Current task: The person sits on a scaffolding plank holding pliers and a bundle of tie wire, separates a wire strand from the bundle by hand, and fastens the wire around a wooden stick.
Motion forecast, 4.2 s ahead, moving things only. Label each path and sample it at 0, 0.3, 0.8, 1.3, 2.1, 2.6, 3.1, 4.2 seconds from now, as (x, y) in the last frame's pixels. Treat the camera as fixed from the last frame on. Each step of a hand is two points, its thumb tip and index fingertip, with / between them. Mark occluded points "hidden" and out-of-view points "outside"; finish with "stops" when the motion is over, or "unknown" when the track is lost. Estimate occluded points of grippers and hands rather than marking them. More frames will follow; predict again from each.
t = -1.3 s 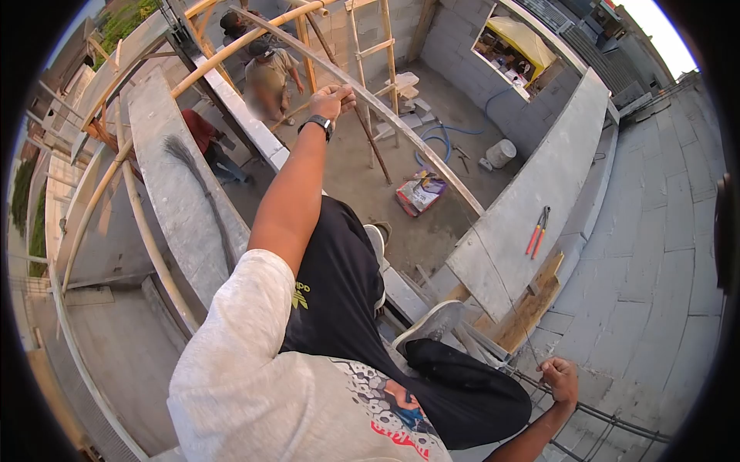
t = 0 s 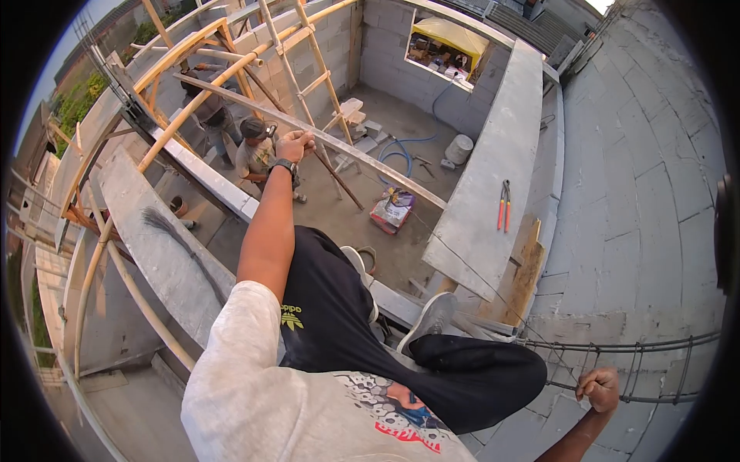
thin tie wire strand: (453, 251) (484, 233) (472, 273) (472, 258) (449, 257) (465, 237) (459, 251) (446, 275)
left hand: (310, 132)/(309, 135) (315, 124)/(317, 124) (299, 127)/(299, 126) (318, 137)/(315, 138) (307, 129)/(306, 132) (317, 125)/(318, 131) (296, 129)/(294, 133) (287, 130)/(285, 137)
right hand: (589, 384)/(582, 391) (620, 343)/(611, 351) (601, 404)/(596, 411) (602, 356)/(603, 363) (580, 358)/(581, 366) (620, 341)/(611, 347) (592, 367)/(588, 378) (569, 371)/(568, 382)

